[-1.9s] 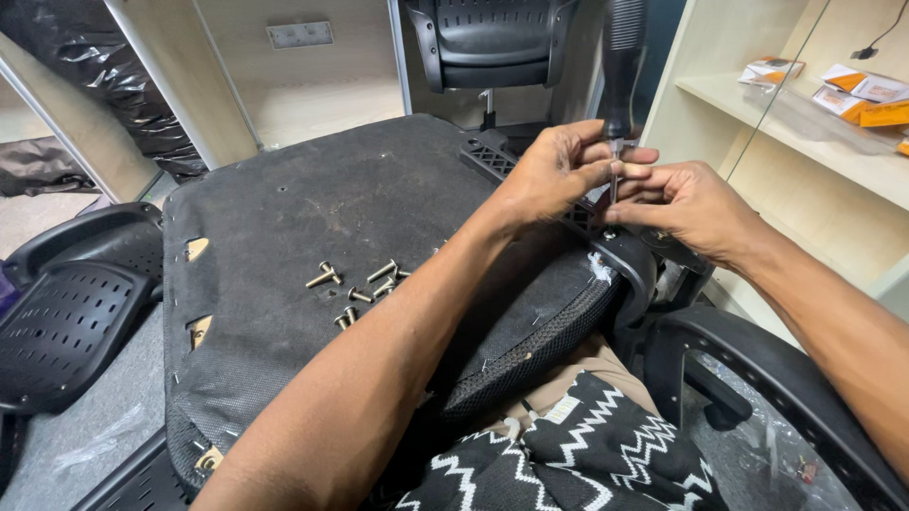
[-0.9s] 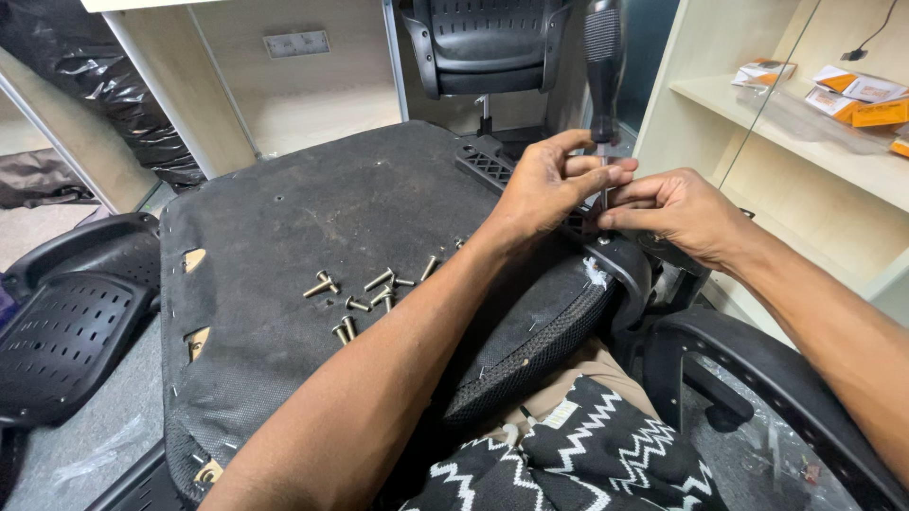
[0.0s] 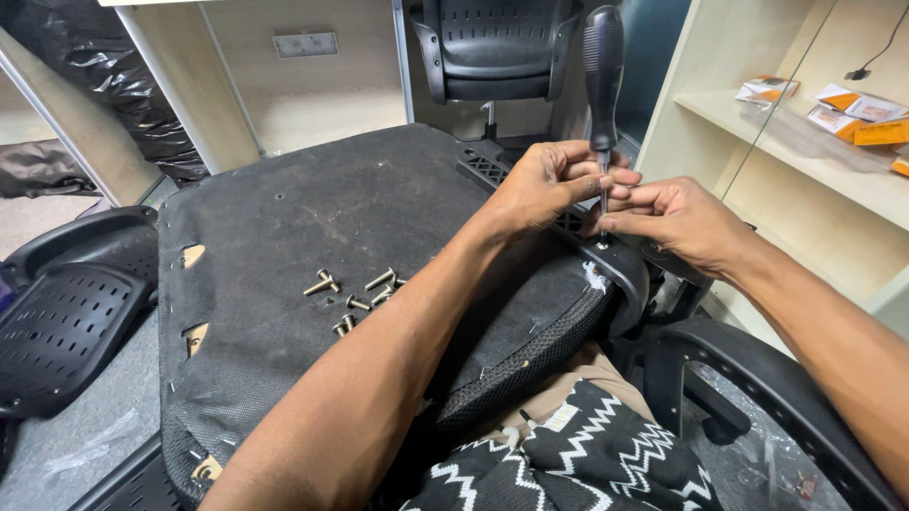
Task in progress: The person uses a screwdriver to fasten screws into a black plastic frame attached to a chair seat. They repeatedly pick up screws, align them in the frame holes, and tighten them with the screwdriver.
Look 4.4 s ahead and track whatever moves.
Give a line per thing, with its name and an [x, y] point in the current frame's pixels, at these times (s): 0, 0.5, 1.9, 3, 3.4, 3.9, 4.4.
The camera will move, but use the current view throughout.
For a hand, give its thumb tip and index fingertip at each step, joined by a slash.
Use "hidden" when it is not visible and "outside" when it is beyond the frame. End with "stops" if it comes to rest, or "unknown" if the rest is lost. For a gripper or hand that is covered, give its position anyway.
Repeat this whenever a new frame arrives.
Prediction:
left hand: [605, 179]/[623, 161] [622, 174]/[634, 141] [617, 164]/[628, 129] [618, 158]/[629, 126] [612, 141]/[602, 110] [610, 140]/[629, 107] [626, 145]/[634, 123]

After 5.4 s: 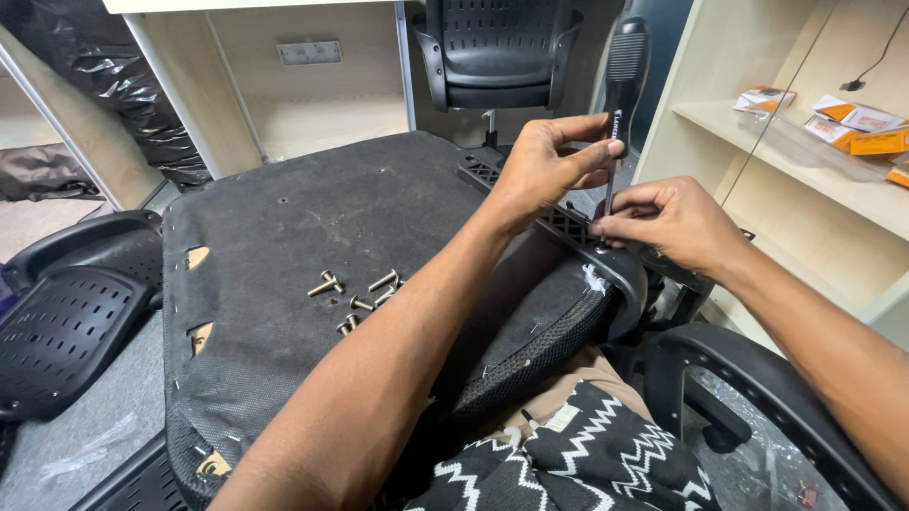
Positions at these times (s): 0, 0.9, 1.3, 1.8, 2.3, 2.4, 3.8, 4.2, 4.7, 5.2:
black-handled screwdriver: [619, 128] [601, 132] [613, 132] [632, 132] [638, 129] [638, 130] [489, 154] [482, 183] [495, 198] [530, 116]
black plastic armrest frame: [570, 229] [570, 229] [570, 229] [570, 229] [570, 229] [570, 229] [570, 229] [540, 214] [541, 222] [530, 229]
silver screw: [602, 250] [603, 249] [606, 251] [602, 248] [599, 249] [599, 249] [580, 258] stops
left hand: [618, 147]/[619, 119] [620, 166]/[590, 127] [619, 166]/[624, 139] [632, 174]/[617, 134] [627, 176]/[635, 141] [629, 177]/[644, 149] [270, 182]/[236, 185] [238, 222]/[187, 229] [260, 221]/[220, 228] [376, 165]/[361, 153]
right hand: [604, 228]/[598, 226] [606, 221]/[603, 215] [608, 220]/[601, 217] [619, 221]/[604, 213] [614, 225]/[607, 218] [612, 226]/[606, 219] [531, 181]/[525, 191] [530, 188]/[526, 199] [546, 203]/[540, 217] [578, 151]/[568, 160]

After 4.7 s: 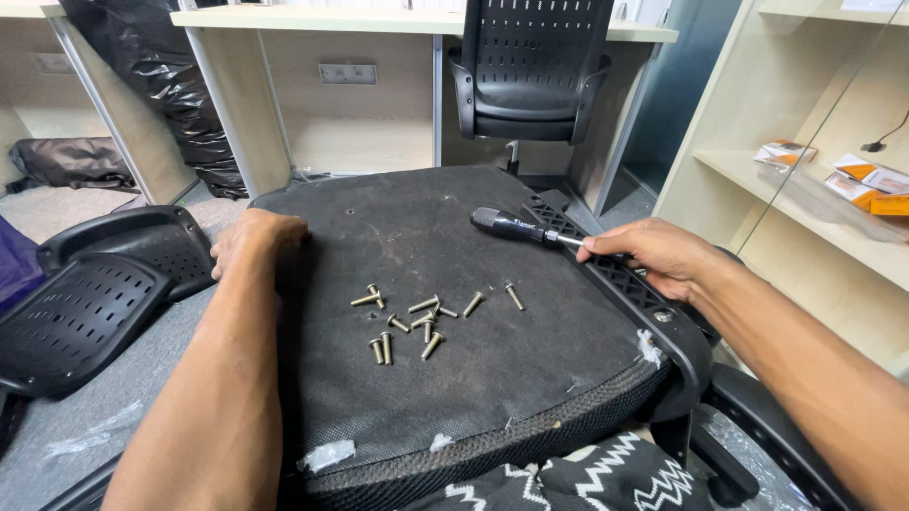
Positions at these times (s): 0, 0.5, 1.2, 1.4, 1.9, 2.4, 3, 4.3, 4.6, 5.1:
black-handled screwdriver: [540, 234] [586, 158] [627, 183] [659, 192] [656, 194] [644, 198] [673, 205] [703, 204] [717, 206] [632, 183]
silver screw: [662, 315] [662, 315] [662, 315] [662, 315] [662, 315] [664, 329] [663, 334] [666, 333] [663, 330] [660, 323]
left hand: [302, 234]/[262, 237] [426, 191]/[410, 177] [632, 188]/[623, 196] [665, 197]/[656, 200] [668, 198]/[658, 193] [658, 210]/[652, 203] [676, 222]/[693, 179] [706, 240]/[721, 187] [712, 245]/[734, 190] [643, 201]/[647, 173]
right hand: [593, 244]/[585, 258] [633, 197]/[620, 205] [647, 273]/[634, 283] [663, 279]/[657, 288] [655, 280]/[647, 284] [645, 298]/[665, 300] [643, 310]/[670, 309] [668, 311]/[671, 308] [669, 312]/[673, 311] [648, 291]/[645, 291]

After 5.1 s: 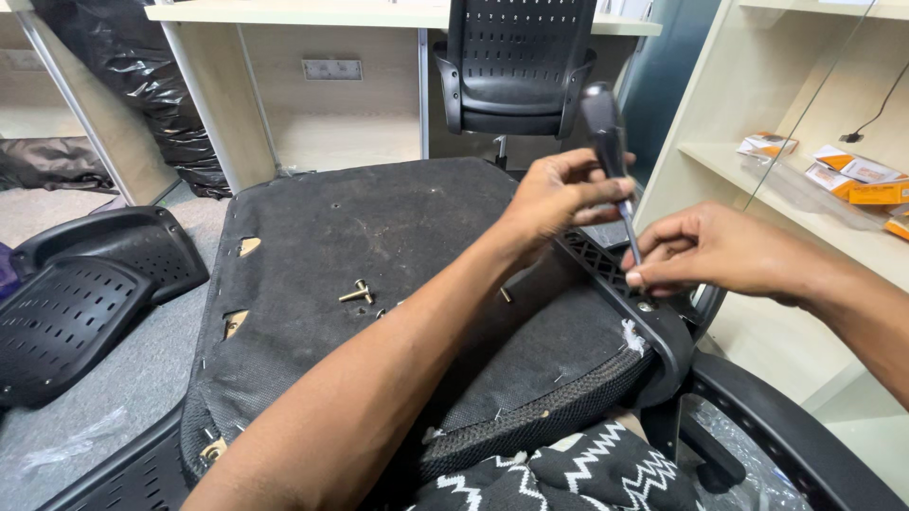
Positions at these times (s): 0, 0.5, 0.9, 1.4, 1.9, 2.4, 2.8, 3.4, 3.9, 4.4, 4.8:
black-handled screwdriver: [615, 173] [477, 146] [458, 155] [500, 211] [519, 218] [527, 215] [526, 217] stops
silver screw: [506, 294] [506, 294] [523, 288] [596, 213] [582, 217] [574, 208] [568, 209] stops
left hand: [625, 190]/[629, 164] [482, 132]/[479, 133] [461, 146]/[462, 146] [501, 194]/[504, 201] [524, 202]/[520, 206] [534, 201]/[528, 206] [531, 204]/[527, 209] stops
right hand: [632, 276]/[629, 276] [513, 281]/[514, 278] [515, 278]/[513, 273] [607, 205]/[603, 196] [592, 214]/[585, 205] [584, 211]/[577, 207] [581, 217]/[573, 211] [581, 223]/[576, 219] stops

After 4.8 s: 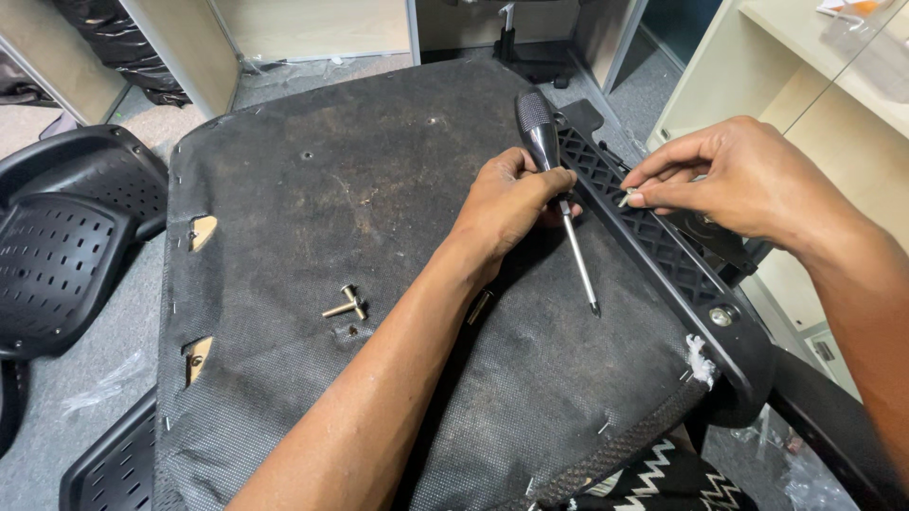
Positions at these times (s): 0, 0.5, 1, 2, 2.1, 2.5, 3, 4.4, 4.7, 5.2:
black-handled screwdriver: [557, 189] [558, 189] [558, 192] [561, 205] [561, 204] [569, 202] [591, 227] [552, 206] stops
left hand: [569, 173]/[558, 176] [568, 173]/[560, 177] [570, 174]/[558, 180] [578, 189]/[561, 192] [577, 189]/[560, 193] [585, 187]/[568, 186] [615, 224]/[595, 213] [581, 191]/[567, 201] stops
right hand: [638, 198]/[629, 185] [633, 201]/[623, 184] [636, 201]/[624, 180] [635, 213]/[621, 194] [636, 215]/[625, 197] [637, 210]/[625, 194] [643, 208]/[628, 191] [639, 217]/[632, 193] [637, 215]/[623, 178] [641, 209]/[633, 192]

